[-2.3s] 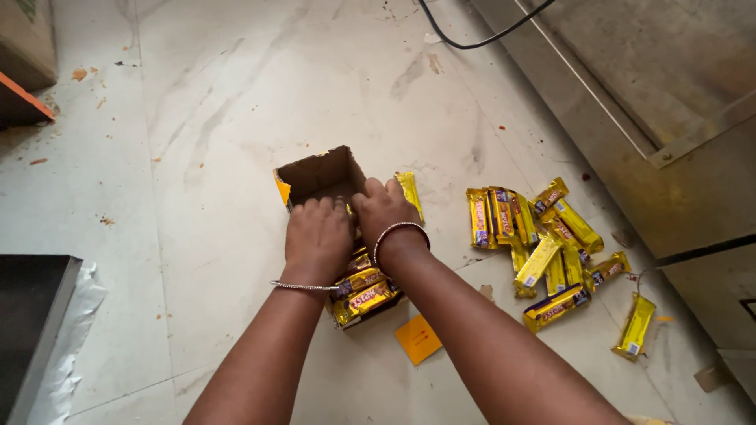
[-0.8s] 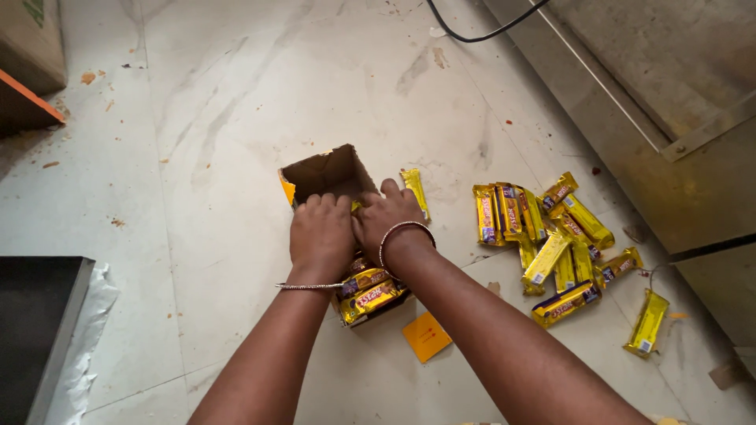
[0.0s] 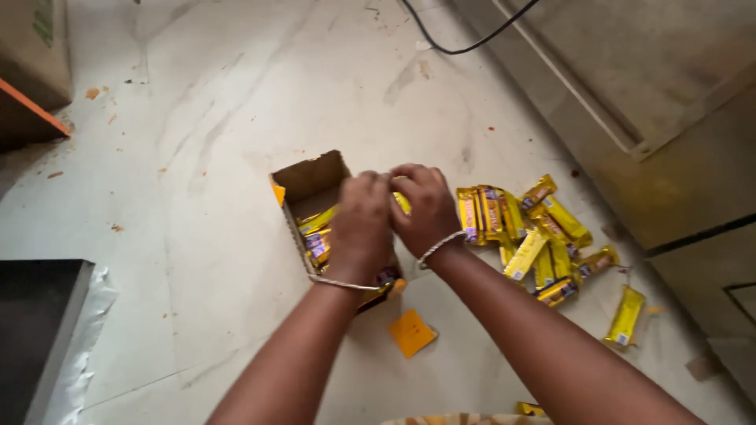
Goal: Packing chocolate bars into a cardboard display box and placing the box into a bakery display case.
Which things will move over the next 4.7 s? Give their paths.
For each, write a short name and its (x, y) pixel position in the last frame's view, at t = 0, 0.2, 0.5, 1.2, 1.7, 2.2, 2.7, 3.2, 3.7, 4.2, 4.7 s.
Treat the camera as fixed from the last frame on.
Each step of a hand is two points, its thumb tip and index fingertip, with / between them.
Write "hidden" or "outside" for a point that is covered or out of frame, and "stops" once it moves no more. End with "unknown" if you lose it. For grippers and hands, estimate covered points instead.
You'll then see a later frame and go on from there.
gold 5 Star chocolate bar: (490, 213) (490, 213) (490, 213) (487, 211) (494, 204) (384, 182) (315, 212) stops
left hand: (381, 208)/(387, 177) (440, 225)/(448, 205) (450, 288)/(468, 255) (452, 282)/(467, 261) (457, 287)/(471, 267) (363, 198)/(381, 157) (293, 227)/(291, 225) (298, 231)/(301, 210) (301, 232)/(297, 202) (306, 234)/(304, 225) (307, 232)/(311, 212)
right hand: (390, 196)/(388, 185) (455, 211)/(454, 202) (482, 251)/(479, 232) (477, 240)/(487, 216) (494, 218)/(498, 202) (420, 195)/(410, 175) (325, 232)/(307, 212) (324, 236)/(315, 219) (325, 244)/(313, 219) (324, 251)/(318, 221) (326, 250)/(321, 222)

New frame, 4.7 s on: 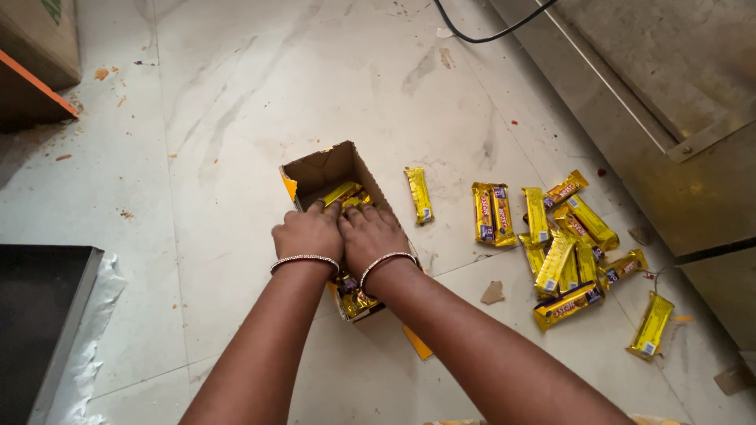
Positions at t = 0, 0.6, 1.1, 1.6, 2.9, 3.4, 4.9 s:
gold 5 Star chocolate bar: (554, 262) (554, 262) (558, 286) (568, 291) (331, 201) (323, 202) (334, 207)
left hand: (330, 222)/(334, 201) (373, 206)/(370, 177) (499, 273)/(499, 259) (565, 328)/(556, 298) (319, 240)/(316, 204) (315, 244)/(310, 212) (336, 297)/(337, 255)
right hand: (349, 242)/(344, 212) (399, 220)/(385, 202) (564, 274)/(581, 243) (568, 282)/(591, 241) (340, 235)/(328, 223) (334, 224)/(330, 227) (360, 307)/(350, 248)

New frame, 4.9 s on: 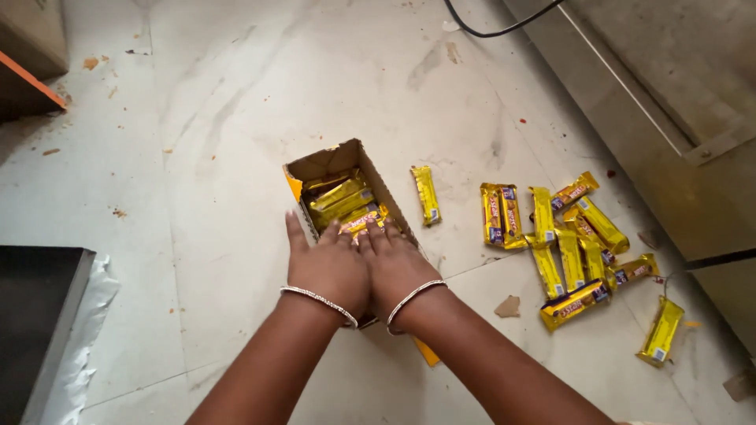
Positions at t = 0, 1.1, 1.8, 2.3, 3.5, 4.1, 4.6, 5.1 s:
gold 5 Star chocolate bar: (547, 268) (547, 268) (547, 268) (532, 268) hidden hidden hidden (381, 230)
left hand: (351, 280)/(352, 240) (377, 265)/(360, 235) (520, 301)/(523, 265) (509, 289)/(507, 279) (378, 237)/(381, 237) (384, 248)/(382, 251) (380, 247)/(378, 246) (378, 240)/(370, 227)
right hand: (373, 291)/(364, 233) (400, 271)/(390, 252) (524, 296)/(553, 261) (534, 284)/(548, 263) (407, 241)/(403, 234) (392, 261)/(393, 232) (400, 244)/(389, 231) (399, 249)/(394, 242)

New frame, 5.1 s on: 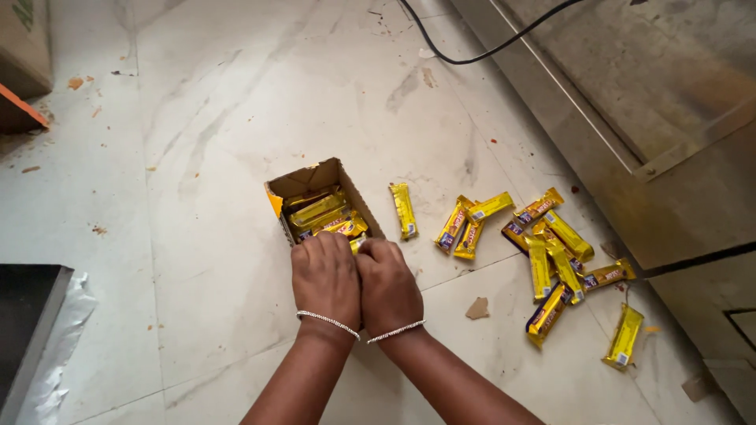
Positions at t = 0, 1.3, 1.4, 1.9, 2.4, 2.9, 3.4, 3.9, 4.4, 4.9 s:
gold 5 Star chocolate bar: (547, 313) (547, 313) (547, 313) (547, 313) (557, 308) (550, 280) (398, 255) (362, 272) (371, 271) (371, 272)
left hand: (340, 260)/(331, 247) (407, 268)/(409, 268) (425, 273)/(428, 273) (519, 315)/(519, 316) (547, 326)/(533, 310) (537, 302)/(525, 289) (378, 279)/(375, 269) (361, 302)/(363, 291) (359, 282)/(355, 279) (351, 281)/(356, 283)
right hand: (359, 267)/(354, 261) (545, 262)/(538, 251) (558, 267)/(553, 256) (546, 289)/(553, 274) (546, 297)/(555, 270) (524, 266)/(548, 242) (384, 252)/(389, 224) (376, 279)/(366, 263) (380, 291)/(376, 275) (472, 266)/(472, 246)

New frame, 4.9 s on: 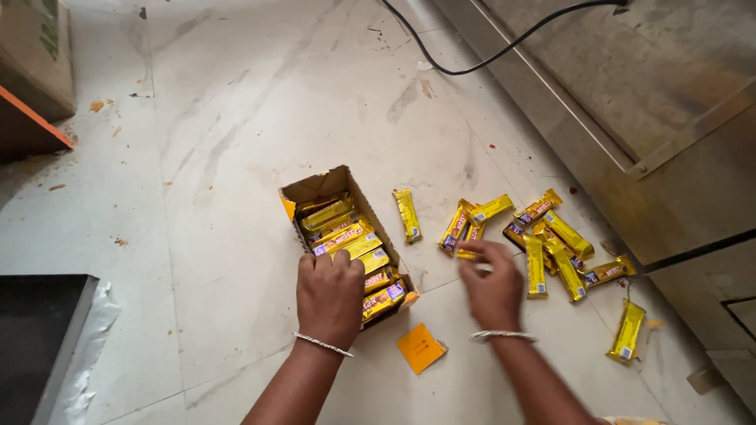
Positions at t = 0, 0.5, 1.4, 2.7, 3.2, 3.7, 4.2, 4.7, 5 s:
open cardboard display box: (345, 247) (345, 247) (345, 247) (326, 210) (325, 207) (354, 212) stops
gold 5 Star chocolate bar: (535, 266) (551, 272) (519, 251) (327, 179) (327, 172) (332, 175) (368, 187) stops
gold 5 Star chocolate bar: (490, 208) (490, 208) (490, 208) (490, 208) (490, 208) (490, 208) (490, 208) (501, 233) (488, 200)
left hand: (347, 276)/(352, 279) (357, 279)/(357, 283) (350, 270)/(339, 265) (323, 198)/(329, 191) (321, 203)/(328, 185) (334, 204)/(338, 187) (456, 209)/(461, 200) (496, 248)/(501, 228) (470, 209)/(469, 198)
right hand: (463, 264)/(462, 244) (535, 288)/(544, 255) (513, 266)/(527, 226) (356, 208)/(337, 185) (350, 204)/(338, 174) (355, 223)/(348, 183) (501, 214)/(500, 179) (505, 236)/(500, 235) (491, 200)/(483, 197)

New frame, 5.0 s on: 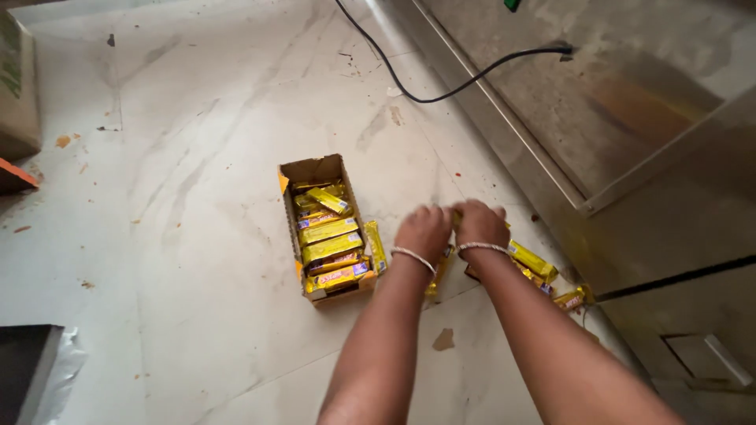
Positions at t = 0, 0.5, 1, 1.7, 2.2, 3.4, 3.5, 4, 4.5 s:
gold 5 Star chocolate bar: (456, 218) (347, 201) (325, 202) (317, 218) (310, 231) stops
gold 5 Star chocolate bar: (404, 255) (404, 255) (404, 255) (404, 255) (404, 255) (411, 246) (391, 232) (340, 253) (341, 255)
left hand: (440, 225)/(440, 214) (338, 203)/(342, 196) (323, 214)/(325, 210) (387, 200)/(384, 190) (448, 262)/(431, 229) (419, 253)/(411, 239) (395, 238)/(389, 220) (334, 261)/(336, 257) (377, 224)/(375, 220)
right hand: (461, 217)/(453, 214) (372, 207)/(362, 190) (353, 207)/(348, 206) (417, 210)/(414, 191) (456, 266)/(461, 243) (421, 248)/(414, 236) (401, 240)/(401, 227) (354, 267)/(356, 255) (399, 242)/(402, 223)

